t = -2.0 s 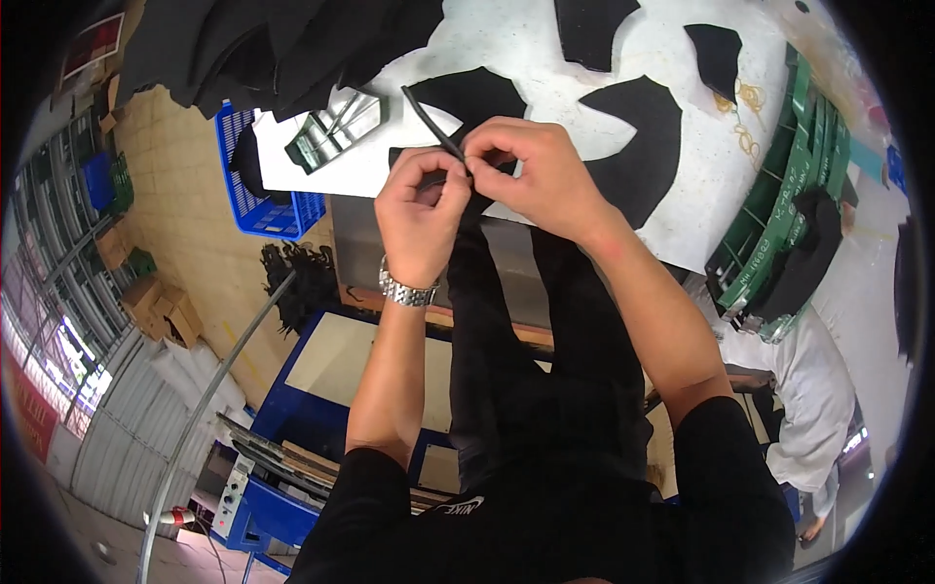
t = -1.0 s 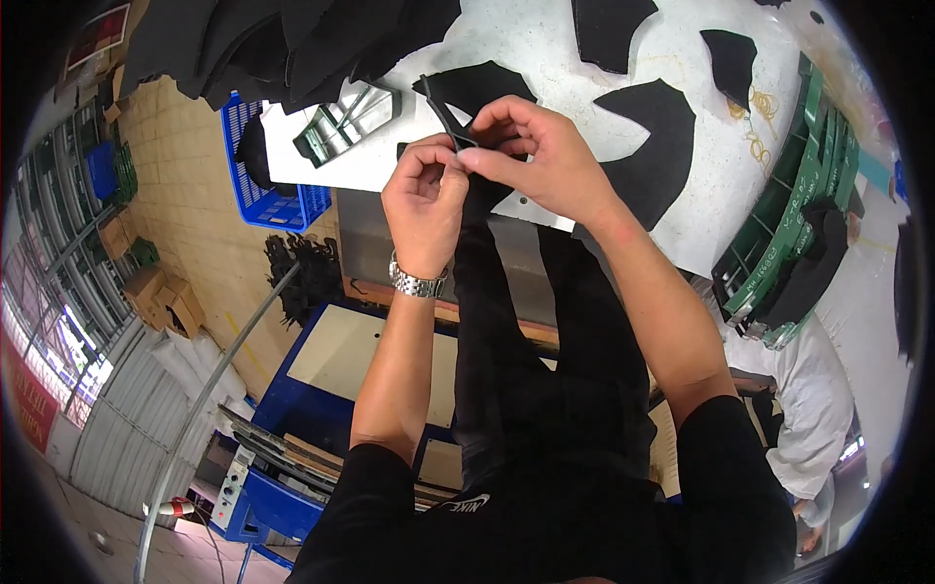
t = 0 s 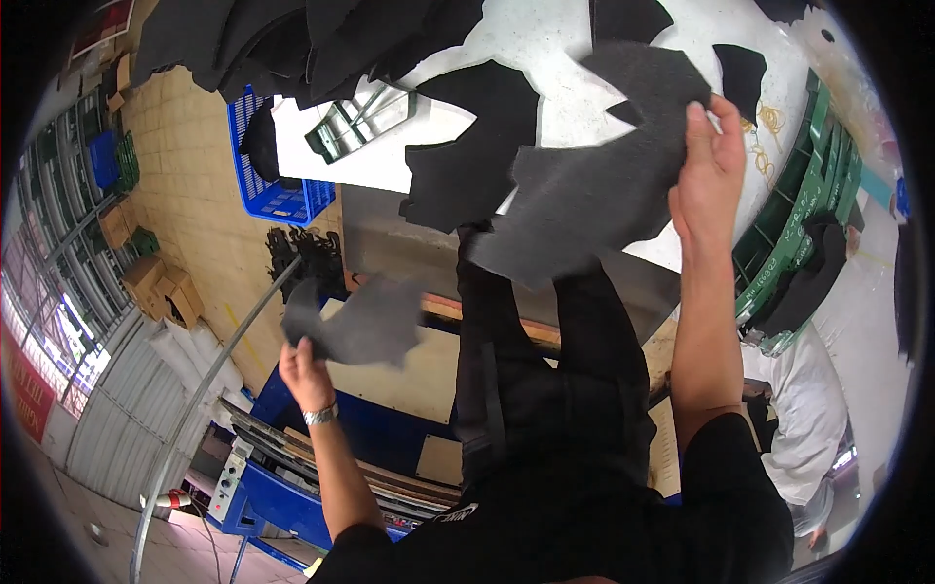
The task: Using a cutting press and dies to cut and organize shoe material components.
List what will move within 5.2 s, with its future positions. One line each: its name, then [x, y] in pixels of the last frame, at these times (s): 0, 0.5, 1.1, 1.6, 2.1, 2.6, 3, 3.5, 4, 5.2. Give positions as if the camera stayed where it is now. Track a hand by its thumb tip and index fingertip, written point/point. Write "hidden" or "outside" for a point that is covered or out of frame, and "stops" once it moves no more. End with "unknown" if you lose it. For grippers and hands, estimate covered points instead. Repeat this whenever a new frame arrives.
black curved shoe panel: [355, 328] [329, 351] [574, 278] [651, 272] [780, 327] [796, 288] stops
dark gray curved shoe panel: [606, 182] [460, 161] [492, 150] [492, 150] [492, 150] [489, 141] [483, 142] [519, 206] [666, 196] [665, 172]
left hand: [302, 342]/[304, 342] [300, 374]/[304, 361] [553, 309]/[532, 243] [576, 304]/[573, 283] [700, 351]/[706, 321] [472, 171]/[442, 133] [474, 175]/[441, 137] [487, 221]/[477, 192] [600, 240]/[595, 221] [600, 225]/[588, 233]
right hand: [684, 104]/[682, 89] [486, 134]/[486, 118] [598, 303]/[591, 275] [674, 231]/[672, 219] [813, 290]/[819, 272] [494, 103]/[514, 82] [491, 109]/[504, 92] [567, 218]/[572, 196] [695, 141]/[693, 126] [683, 114]/[688, 114]

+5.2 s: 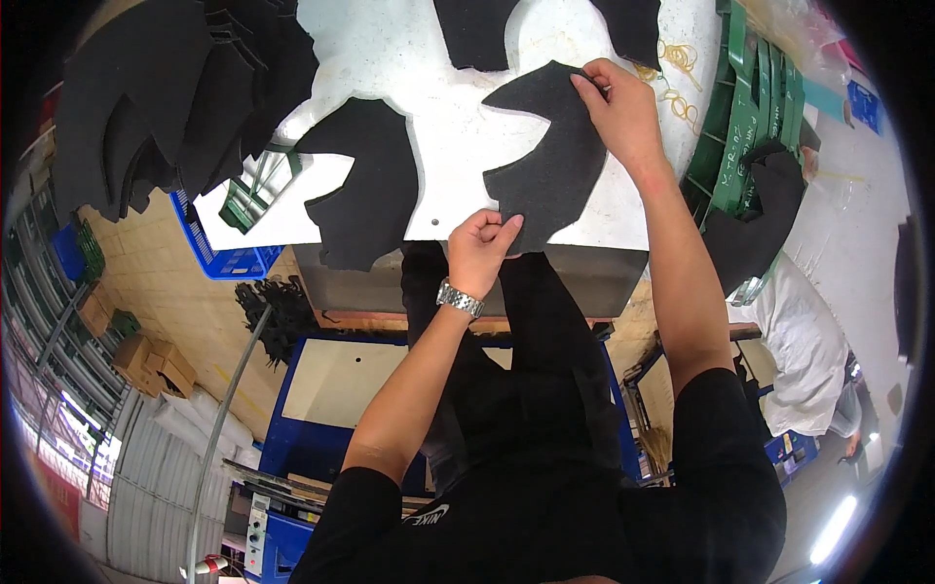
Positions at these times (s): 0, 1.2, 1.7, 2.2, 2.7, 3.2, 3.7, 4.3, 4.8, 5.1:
dark gray curved shoe panel: [565, 150] [562, 151] [507, 157] stops
black curved shoe panel: hidden hidden hidden [309, 194] [302, 195] [312, 184] [323, 201] [312, 203] [333, 367] [327, 413]
dark gray curved shoe panel: [374, 178] [374, 178] [374, 178] [338, 174] [339, 167] [348, 158] [357, 160] [354, 175] [423, 229] [411, 207]
left hand: [518, 220]/[509, 230] [501, 215]/[501, 224] [387, 213]/[370, 203] [364, 197]/[359, 187] [368, 191]/[369, 187] [377, 188]/[372, 183] [372, 192]/[369, 192] [371, 200]/[364, 209] [306, 397]/[310, 411] [302, 443]/[303, 443]
right hand: [578, 80]/[585, 78] [577, 81]/[596, 82] [435, 116]/[448, 99] [386, 201]/[392, 191] [380, 193]/[377, 185] [389, 191]/[390, 183] [387, 180]/[392, 176] [376, 195]/[382, 188] [480, 111]/[476, 109] [422, 200]/[419, 188]

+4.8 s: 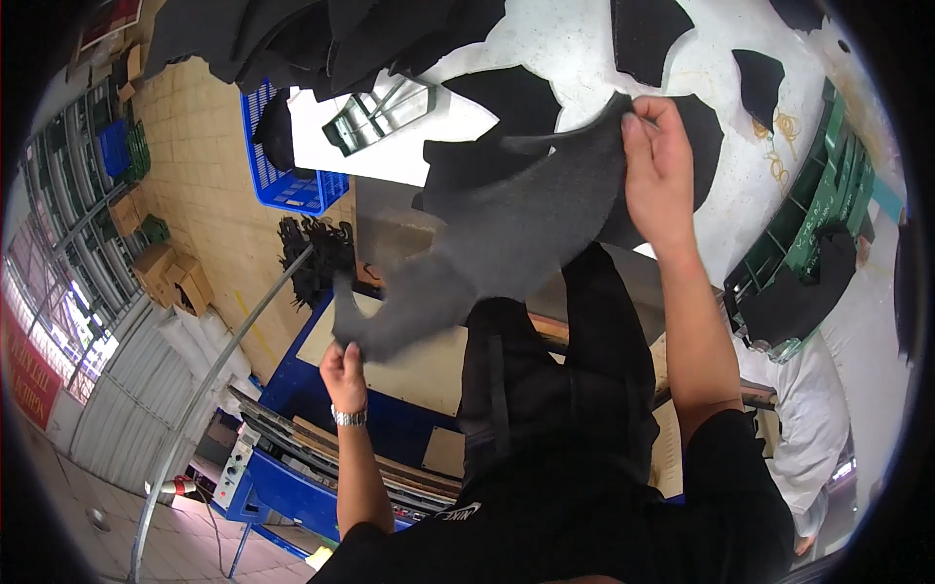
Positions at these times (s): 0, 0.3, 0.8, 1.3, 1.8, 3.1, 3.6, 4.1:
black curved shoe panel: [392, 318] [361, 365] [378, 343] [494, 290] [674, 247] [798, 296] stops
dark gray curved shoe panel: [541, 204] [549, 179] [475, 162] [491, 135] [491, 135] [491, 135] [500, 128] [511, 156]
left hand: [351, 342]/[351, 358] [324, 389]/[325, 388] [358, 369]/[357, 389] [509, 361]/[504, 331] [597, 288]/[604, 267] [729, 325]/[725, 293] [483, 161]/[463, 122] [482, 205]/[472, 178]
right hand: [633, 116]/[628, 112] [584, 175]/[581, 163] [524, 120]/[532, 102] [521, 341]/[500, 302] [709, 193]/[705, 177] [850, 269]/[860, 260] [518, 74]/[532, 66] [568, 158]/[573, 145]

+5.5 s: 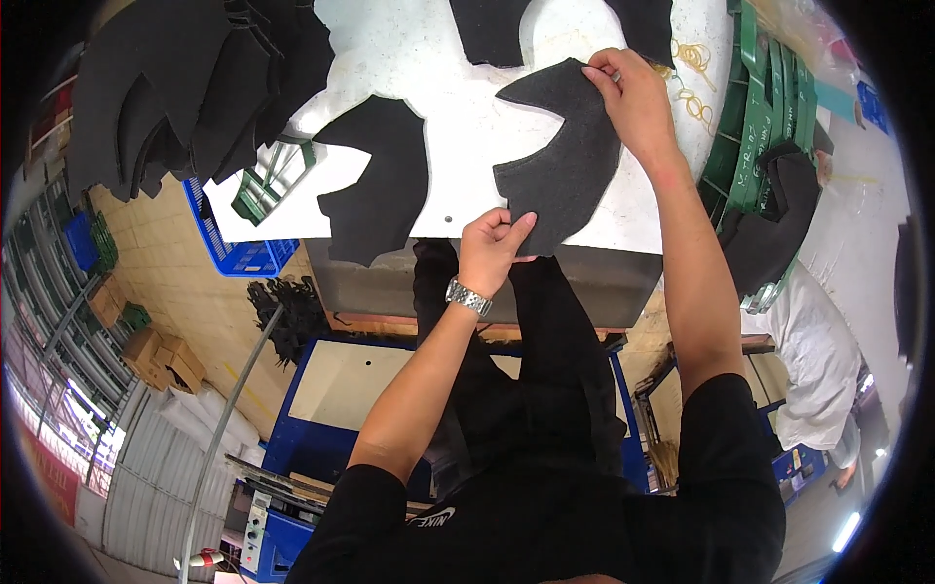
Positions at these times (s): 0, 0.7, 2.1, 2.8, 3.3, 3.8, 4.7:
stack of dark curved shoe panels: [574, 156] [574, 156] [610, 524] [593, 550] [620, 534] [685, 507] [728, 472]
wooden-handled hammer: hidden hidden hidden [578, 563] [549, 510] [560, 506] hidden
dark fabric offcut with holes: hidden hidden hidden [604, 519] [604, 519] [604, 519] [660, 526]
left hand: [531, 216]/[529, 228] [524, 194]/[501, 167] [575, 530]/[685, 469] [617, 567]/[608, 554] [637, 546]/[628, 540] [697, 519]/[688, 515] [738, 485]/[732, 476]
right hand: [590, 70]/[595, 66] [607, 147]/[624, 146] outside [564, 559]/[583, 553] [517, 499]/[512, 498] [522, 507]/[511, 506] [652, 517]/[653, 516]

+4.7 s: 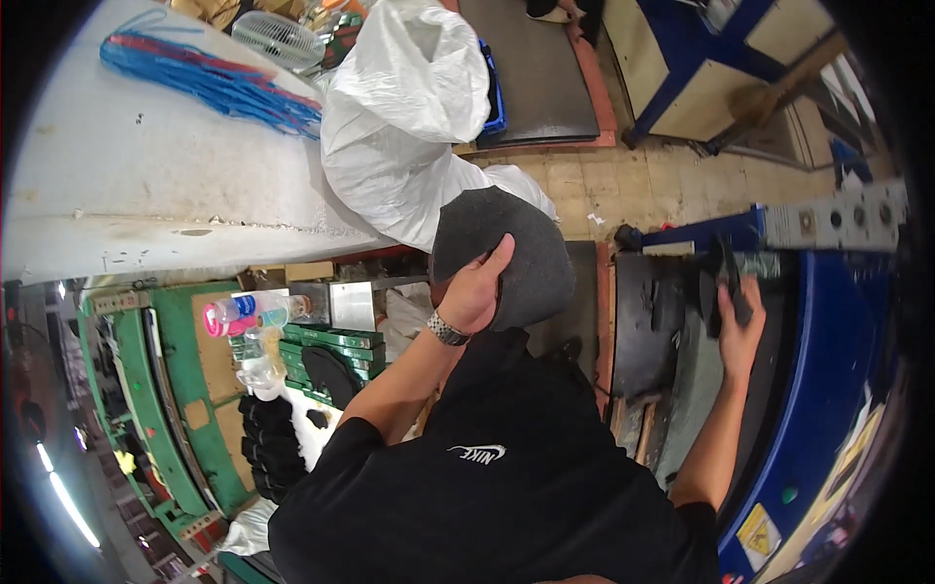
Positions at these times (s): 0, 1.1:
stack of dark curved shoe panels: [507, 260] [430, 204]
left hand: [503, 234]/[523, 230] [433, 200]/[447, 201]
right hand: [719, 289]/[723, 281] [459, 57]/[467, 46]

